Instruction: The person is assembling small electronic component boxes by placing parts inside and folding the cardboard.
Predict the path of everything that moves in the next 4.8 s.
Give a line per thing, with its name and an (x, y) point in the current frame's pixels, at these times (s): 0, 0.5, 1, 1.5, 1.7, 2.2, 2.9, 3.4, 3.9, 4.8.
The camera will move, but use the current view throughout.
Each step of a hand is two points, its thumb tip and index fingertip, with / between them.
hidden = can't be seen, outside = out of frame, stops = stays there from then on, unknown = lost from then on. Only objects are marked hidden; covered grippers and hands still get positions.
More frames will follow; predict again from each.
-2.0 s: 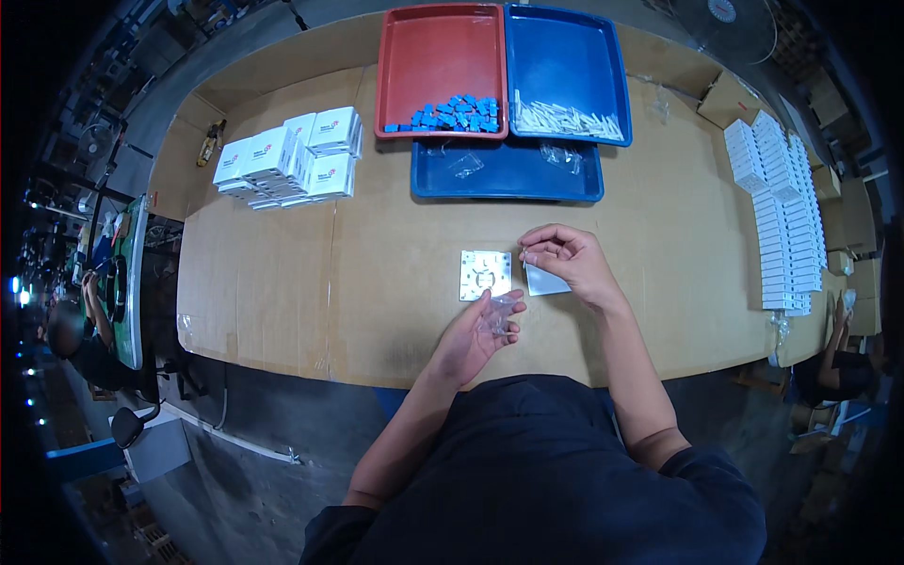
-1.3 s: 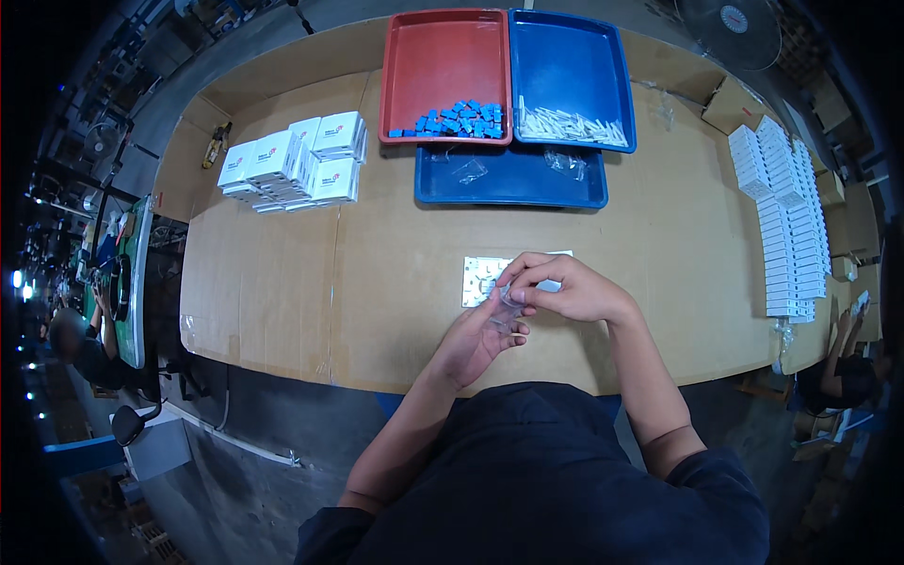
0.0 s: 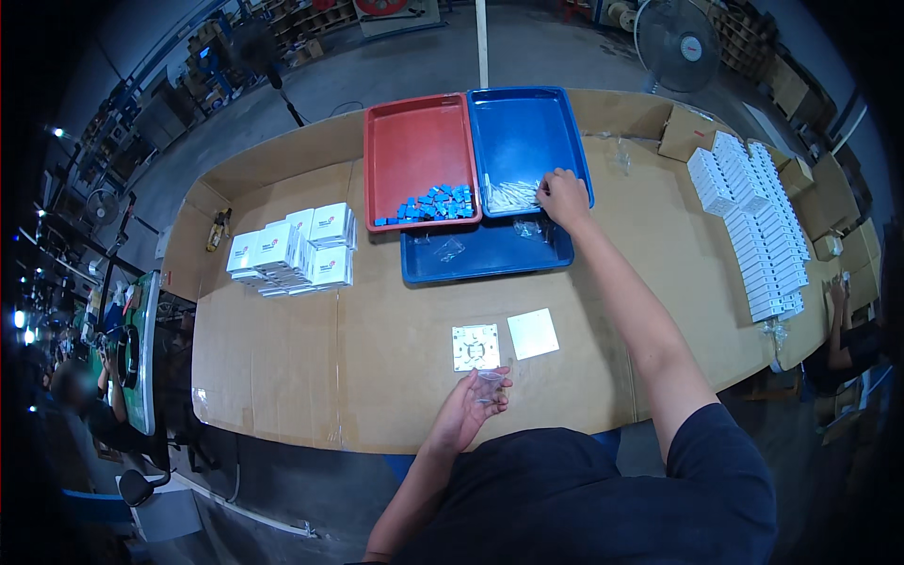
small clear plastic bag: (487, 387) (486, 372) (496, 369) (498, 374) (496, 378) (496, 385) (491, 385) (486, 385) (489, 386) (483, 369)
white wall plug: hidden (530, 267) (505, 349) (499, 368) (496, 376) (491, 393) (485, 397) (482, 397) (483, 399) (482, 381)
left hand: (473, 370)/(505, 372) (468, 356)/(501, 355) (479, 353)/(508, 354) (483, 358)/(508, 361) (485, 357)/(509, 358) (488, 364)/(508, 364) (476, 366)/(509, 369) (473, 367)/(505, 369) (473, 369)/(505, 371) (465, 352)/(497, 346)
right hand: (543, 190)/(547, 188) (535, 266)/(529, 260) (510, 352)/(506, 342) (503, 359)/(496, 361) (493, 361)/(490, 367) (488, 367)/(489, 376) (545, 199)/(537, 200) (543, 200)/(537, 200) (540, 201)/(537, 201) (531, 243)/(528, 241)

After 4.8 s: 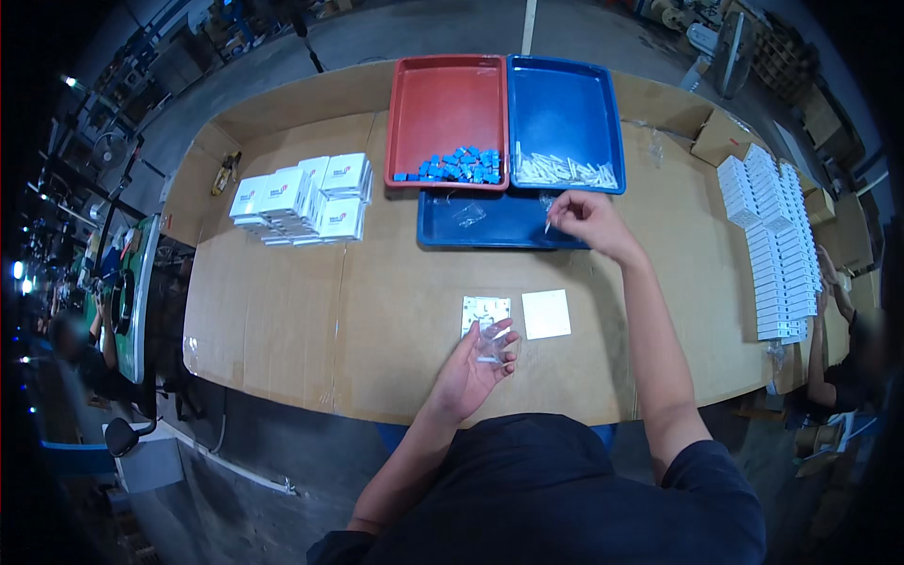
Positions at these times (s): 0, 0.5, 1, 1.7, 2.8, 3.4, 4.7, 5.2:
small clear plastic bag: (489, 346) (498, 344) (498, 348) (502, 357) (490, 348) (502, 349) (500, 332) (494, 334)
white wall plug: (548, 223) (501, 327) (501, 328) hidden hidden hidden hidden hidden
left hand: (473, 327)/(505, 324) (481, 326)/(510, 326) (483, 329)/(512, 331) (487, 338)/(518, 338) (470, 332)/(504, 327) (486, 330)/(516, 330) (494, 341)/(504, 333) (490, 341)/(488, 332)
right hand: (554, 221)/(550, 218) (511, 326)/(508, 321) (508, 332)/(506, 336) (546, 246)/(539, 252) (570, 183)/(568, 177) (517, 331)/(515, 323) (516, 327)/(509, 328) (511, 332)/(505, 325)

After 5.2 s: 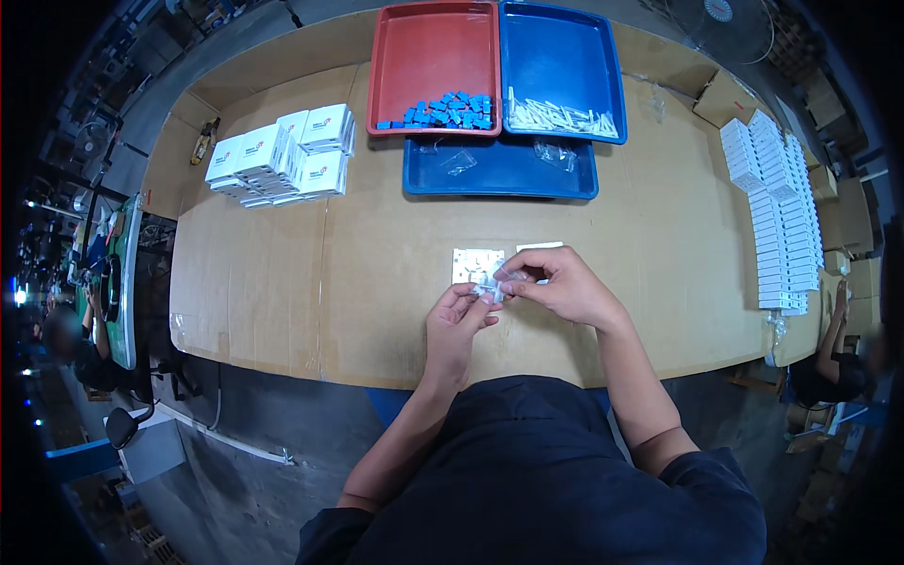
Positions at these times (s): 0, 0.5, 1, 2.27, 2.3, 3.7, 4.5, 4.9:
small clear plastic bag: (489, 288) (487, 292) (488, 290) (491, 310) (491, 310) (473, 302) (501, 303) (504, 309)
left hand: (485, 297)/(483, 287) (486, 301)/(483, 288) (483, 295)/(485, 285) (481, 281)/(506, 290) (482, 281)/(506, 289) (447, 292)/(483, 278) (486, 286)/(513, 285) (489, 292)/(512, 294)
right hand: (508, 286)/(502, 279) (503, 288)/(503, 281) (504, 284)/(502, 280) (493, 300)/(492, 300) (493, 299)/(490, 300) (578, 101)/(575, 97) (525, 279)/(523, 275) (518, 296)/(514, 293)

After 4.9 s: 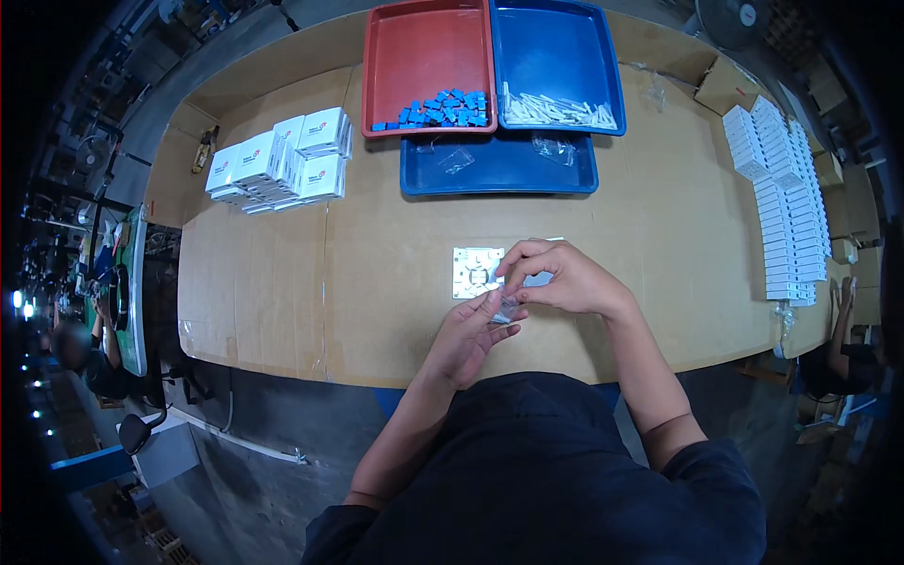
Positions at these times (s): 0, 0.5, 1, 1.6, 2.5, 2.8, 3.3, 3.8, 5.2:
small clear plastic bag: (504, 308) (503, 301) (511, 284) (513, 283) (527, 348) (529, 373) (524, 393) (523, 397) (527, 348)
left hand: (489, 291)/(513, 291) (492, 291)/(519, 296) (499, 285)/(500, 273) (493, 277)/(496, 269) (516, 339)/(516, 331) (522, 367)/(520, 357) (521, 389)/(519, 379) (504, 380)/(515, 377) (505, 352)/(506, 346)
right hand: (517, 294)/(513, 292) (520, 300)/(515, 295) (517, 277)/(519, 250) (528, 277)/(528, 271) (542, 341)/(542, 333) (535, 362)/(534, 354) (530, 382)/(530, 371) (539, 389)/(540, 391) (530, 357)/(532, 333)

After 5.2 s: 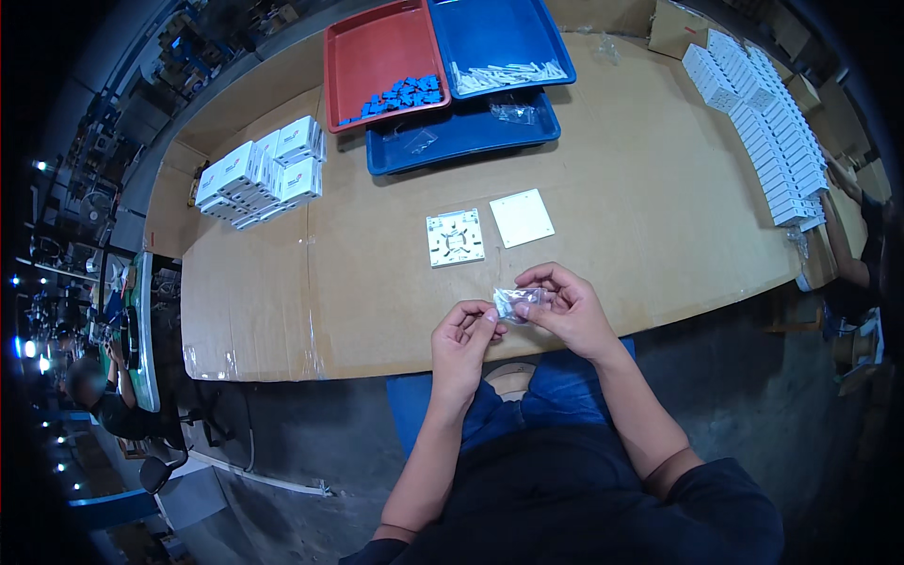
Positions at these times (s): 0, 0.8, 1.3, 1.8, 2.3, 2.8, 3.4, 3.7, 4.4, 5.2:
small clear plastic bag: (517, 304) (511, 308) (495, 308) (487, 310) (478, 301) (453, 242) (457, 244) (459, 242) stops
left hand: (493, 313)/(495, 307) (493, 317)/(498, 299) (478, 313)/(474, 296) (462, 314)/(470, 298) (467, 309)/(467, 295) (441, 249)/(438, 242) (456, 274)/(450, 251) (460, 280)/(453, 252) (460, 281)/(434, 226) (461, 283)/(439, 234)
right hand: (521, 311)/(518, 285) (512, 315)/(507, 302) (514, 308)/(509, 300) (516, 308)/(500, 297) (497, 297)/(487, 293) (471, 237)/(469, 230) (483, 247)/(482, 241) (486, 247)/(481, 241) (437, 86)/(423, 76) (451, 124)/(451, 116)

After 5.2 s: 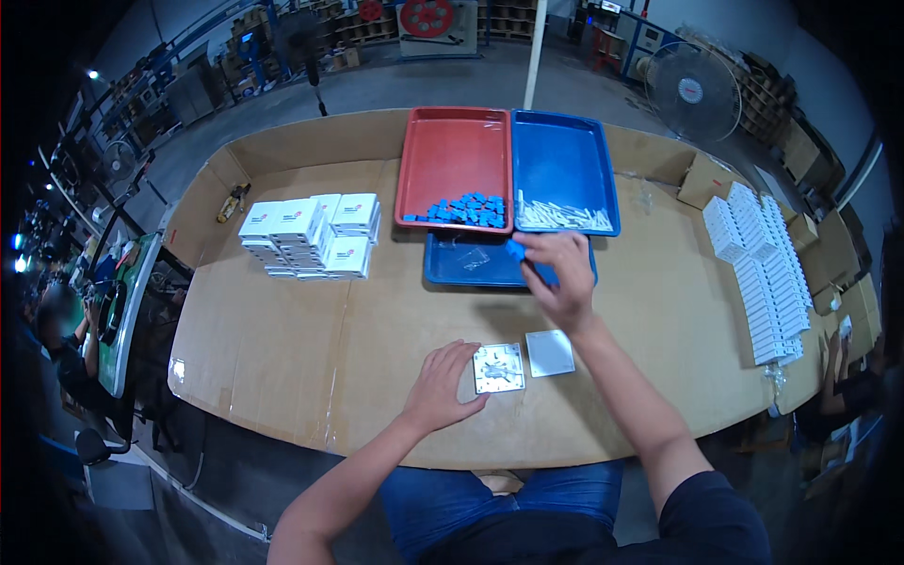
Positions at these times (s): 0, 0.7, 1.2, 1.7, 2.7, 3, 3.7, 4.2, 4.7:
small clear plastic bag: (499, 369) (499, 369) (499, 369) (499, 369) (499, 368) (499, 369) (494, 378) (503, 419) (525, 435)
white square plastic box base: (499, 367) (499, 367) (499, 367) (495, 370) (501, 369) (504, 371) (503, 385) (514, 433) (534, 449)
white square plastic lid: (549, 352) (549, 352) (549, 352) (549, 352) (557, 355) (562, 358) (572, 355) (575, 379) (596, 390)
small blue connector: (516, 250) (528, 338) (488, 350) (486, 354) (496, 343) (494, 344) (495, 357) (528, 431) (546, 454)
left hand: (486, 394)/(477, 347) (486, 392)/(478, 341) (487, 391)/(477, 339) (487, 393)/(478, 340) (492, 397)/(476, 342) (490, 400)/(475, 347) (501, 392)/(469, 347) (463, 396)/(510, 386) (489, 409)/(542, 411)
right hand: (527, 262)/(534, 259) (524, 348)/(526, 329) (496, 360)/(495, 341) (494, 363)/(492, 347) (558, 378)/(561, 344) (572, 372)/(573, 364) (563, 370)/(584, 338) (584, 376)/(570, 342) (627, 370)/(580, 358)

